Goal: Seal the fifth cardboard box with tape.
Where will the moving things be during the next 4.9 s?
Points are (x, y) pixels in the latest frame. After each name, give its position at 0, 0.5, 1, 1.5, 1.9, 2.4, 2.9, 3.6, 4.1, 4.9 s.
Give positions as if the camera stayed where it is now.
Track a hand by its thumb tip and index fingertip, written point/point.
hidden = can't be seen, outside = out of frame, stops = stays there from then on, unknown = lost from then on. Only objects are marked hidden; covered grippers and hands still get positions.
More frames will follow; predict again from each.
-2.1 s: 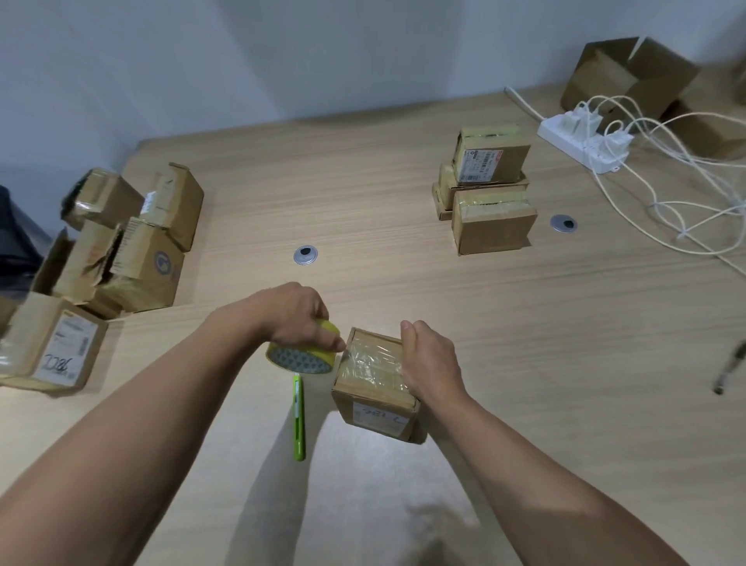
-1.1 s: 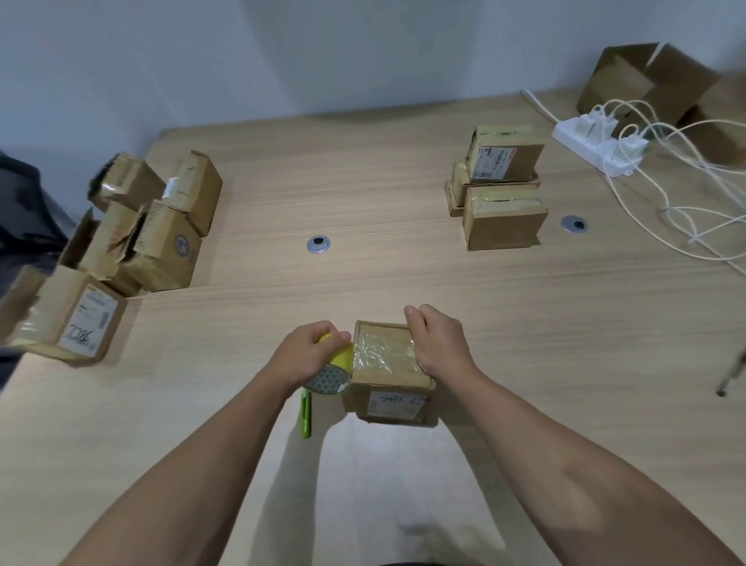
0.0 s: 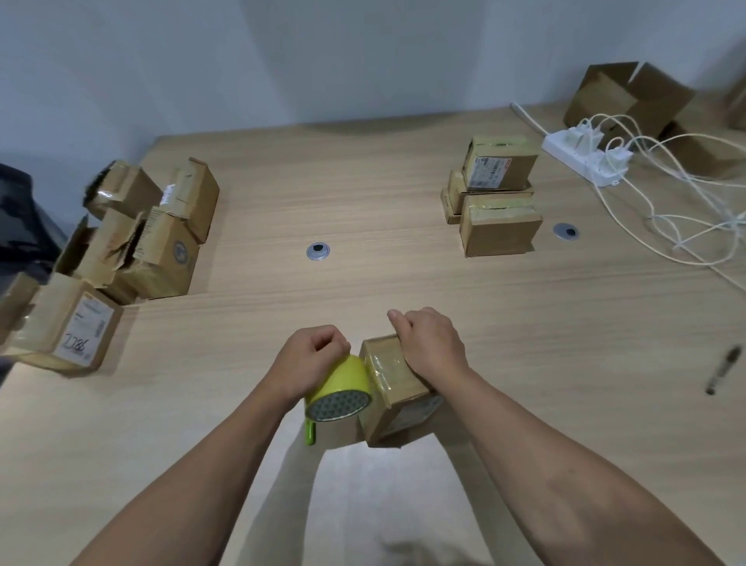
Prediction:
small taped cardboard box: (397, 392) (430, 389) (410, 395) (392, 393) (392, 388) (377, 392) (380, 377) (371, 373) (383, 374) (427, 371)
yellow tape roll: (339, 390) (421, 350) (433, 357) (408, 354) (382, 357) (385, 353) (344, 352) (317, 368) (321, 370) (355, 393)
left hand: (350, 345)/(344, 361) (418, 333)/(398, 354) (450, 342)/(438, 352) (418, 334)/(394, 347) (402, 335)/(373, 347) (401, 324)/(384, 348) (363, 326)/(338, 344) (342, 347)/(305, 362) (329, 350)/(321, 365) (364, 372)/(349, 384)
right hand: (395, 309)/(404, 339) (471, 307)/(467, 331) (450, 324)/(432, 348) (436, 333)/(427, 351) (433, 331)/(430, 341) (413, 346)/(410, 341) (414, 328)/(409, 341) (412, 326)/(409, 341) (418, 326)/(413, 341) (394, 338)/(403, 348)

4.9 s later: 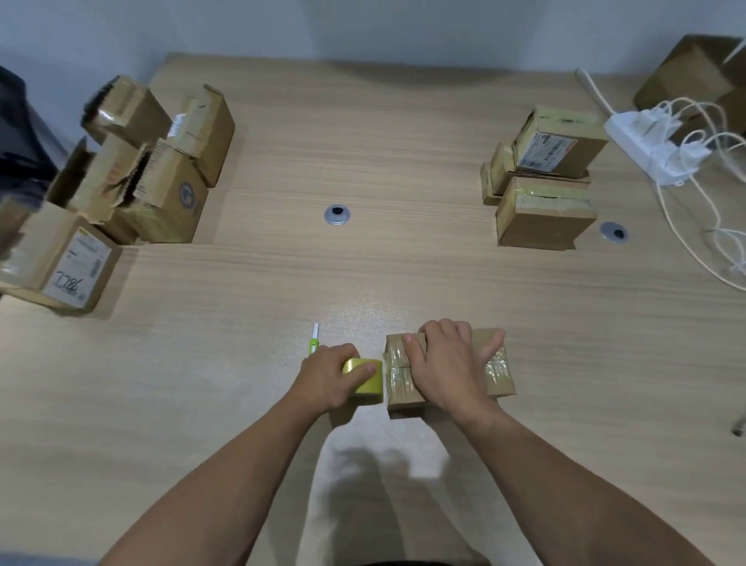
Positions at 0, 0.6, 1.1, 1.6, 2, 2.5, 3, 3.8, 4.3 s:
green utility knife: (314, 342) (314, 342) (314, 342) (313, 349) (345, 339) (373, 347) (352, 339) (302, 423) (302, 423)
left hand: (375, 361)/(357, 371) (374, 358)/(374, 357) (371, 354)/(382, 354) (305, 377)/(300, 365) (351, 343)/(345, 332) (378, 350)/(375, 334) (352, 338)/(338, 339) (383, 363)/(397, 359) (384, 357)/(386, 362)
right hand: (413, 331)/(420, 340) (425, 323)/(429, 339) (429, 321)/(433, 339) (426, 321)/(430, 336) stops

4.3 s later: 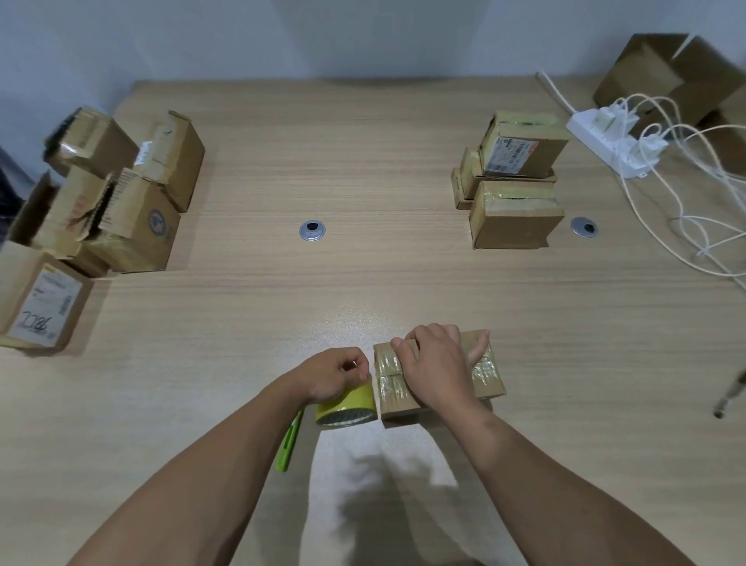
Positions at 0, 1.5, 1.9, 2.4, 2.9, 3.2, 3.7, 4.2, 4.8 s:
yellow tape roll: (346, 404) (269, 424) (207, 417) (177, 396) (189, 399) (185, 401) (176, 392) stops
left hand: (365, 371)/(367, 376) (254, 379)/(269, 374) (211, 404)/(223, 394) (168, 416)/(168, 428) (163, 422)/(165, 435) (160, 429)/(161, 441) (162, 405)/(140, 422) (127, 337)/(138, 358) (326, 352)/(336, 370)
right hand: (400, 332)/(406, 341) (284, 376)/(287, 382) (220, 370)/(221, 378) (207, 325)/(199, 333) (200, 343)/(214, 345) (196, 342)/(226, 326) (211, 326)/(221, 338) (227, 342)/(231, 353) (385, 314)/(374, 323)

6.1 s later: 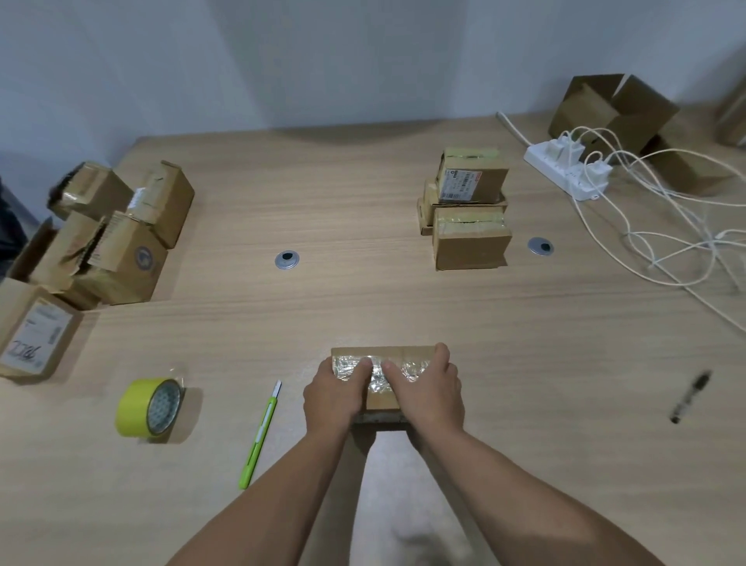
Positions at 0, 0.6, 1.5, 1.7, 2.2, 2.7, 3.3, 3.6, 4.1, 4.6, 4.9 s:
small taped cardboard box: (382, 380) (383, 382) (382, 384) (381, 385) (380, 386) (381, 385) (369, 367) (378, 360) (368, 366) stops
left hand: (362, 357)/(354, 366) (336, 361)/(341, 389) (345, 384)/(352, 367) (353, 366)/(357, 382) (334, 366)/(337, 387) (358, 382)/(354, 367) (316, 374)/(329, 364) (311, 353)/(303, 340) (351, 340)/(355, 335) (342, 336)/(355, 338) (335, 333)/(349, 343)
right hand: (387, 360)/(439, 344) (426, 357)/(435, 347) (429, 356)/(431, 344) (415, 353)/(432, 345) (426, 358)/(431, 345) (403, 371)/(438, 340) (419, 335)/(415, 339) (398, 326)/(398, 325) (379, 329)/(386, 339) (384, 325)/(386, 340) (388, 326)/(386, 340)

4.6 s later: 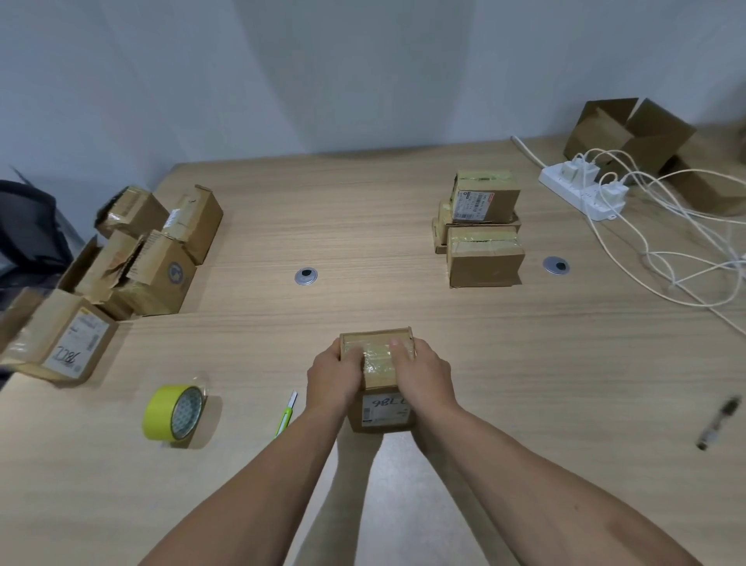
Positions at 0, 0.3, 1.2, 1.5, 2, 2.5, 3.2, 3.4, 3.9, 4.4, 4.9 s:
small taped cardboard box: (380, 377) (379, 377) (379, 379) (375, 377) (376, 392) (371, 401) stops
left hand: (356, 348)/(368, 350) (349, 345)/(362, 355) (351, 357)/(363, 345) (338, 354)/(356, 346) (316, 383)/(319, 374) (355, 393)/(334, 378) (332, 381)/(338, 397) (345, 379)/(332, 399) (322, 384)/(330, 410) (333, 389)/(346, 391) (320, 403)/(334, 396)
right hand: (396, 338)/(399, 354) (401, 340)/(398, 353) (407, 347)/(395, 349) (419, 344)/(398, 348) (410, 364)/(409, 371) (381, 388)/(412, 377) (387, 377)/(412, 376) (385, 378)/(415, 378) (411, 375)/(409, 400) (415, 371)/(406, 382) (421, 376)/(425, 383)

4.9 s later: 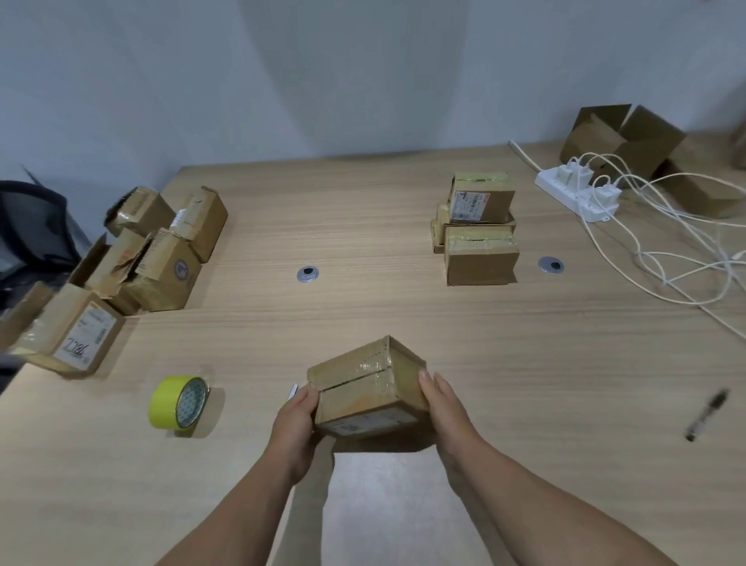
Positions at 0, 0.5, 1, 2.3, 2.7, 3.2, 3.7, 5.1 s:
small taped cardboard box: (367, 389) (363, 369) (361, 380) (348, 397) (387, 372) (481, 337) (504, 249) (493, 209)
left hand: (320, 392)/(333, 385) (351, 352)/(349, 357) (330, 366)/(351, 374) (292, 377)/(310, 379) (331, 351)/(353, 363) (434, 332)/(449, 346) (457, 241)/(471, 256) (449, 204)/(436, 216)
right hand: (417, 366)/(422, 375) (377, 344)/(381, 349) (392, 346)/(388, 373) (404, 372)/(395, 369) (441, 362)/(432, 371) (529, 327)/(517, 334) (556, 233)/(545, 243) (546, 222)/(552, 224)

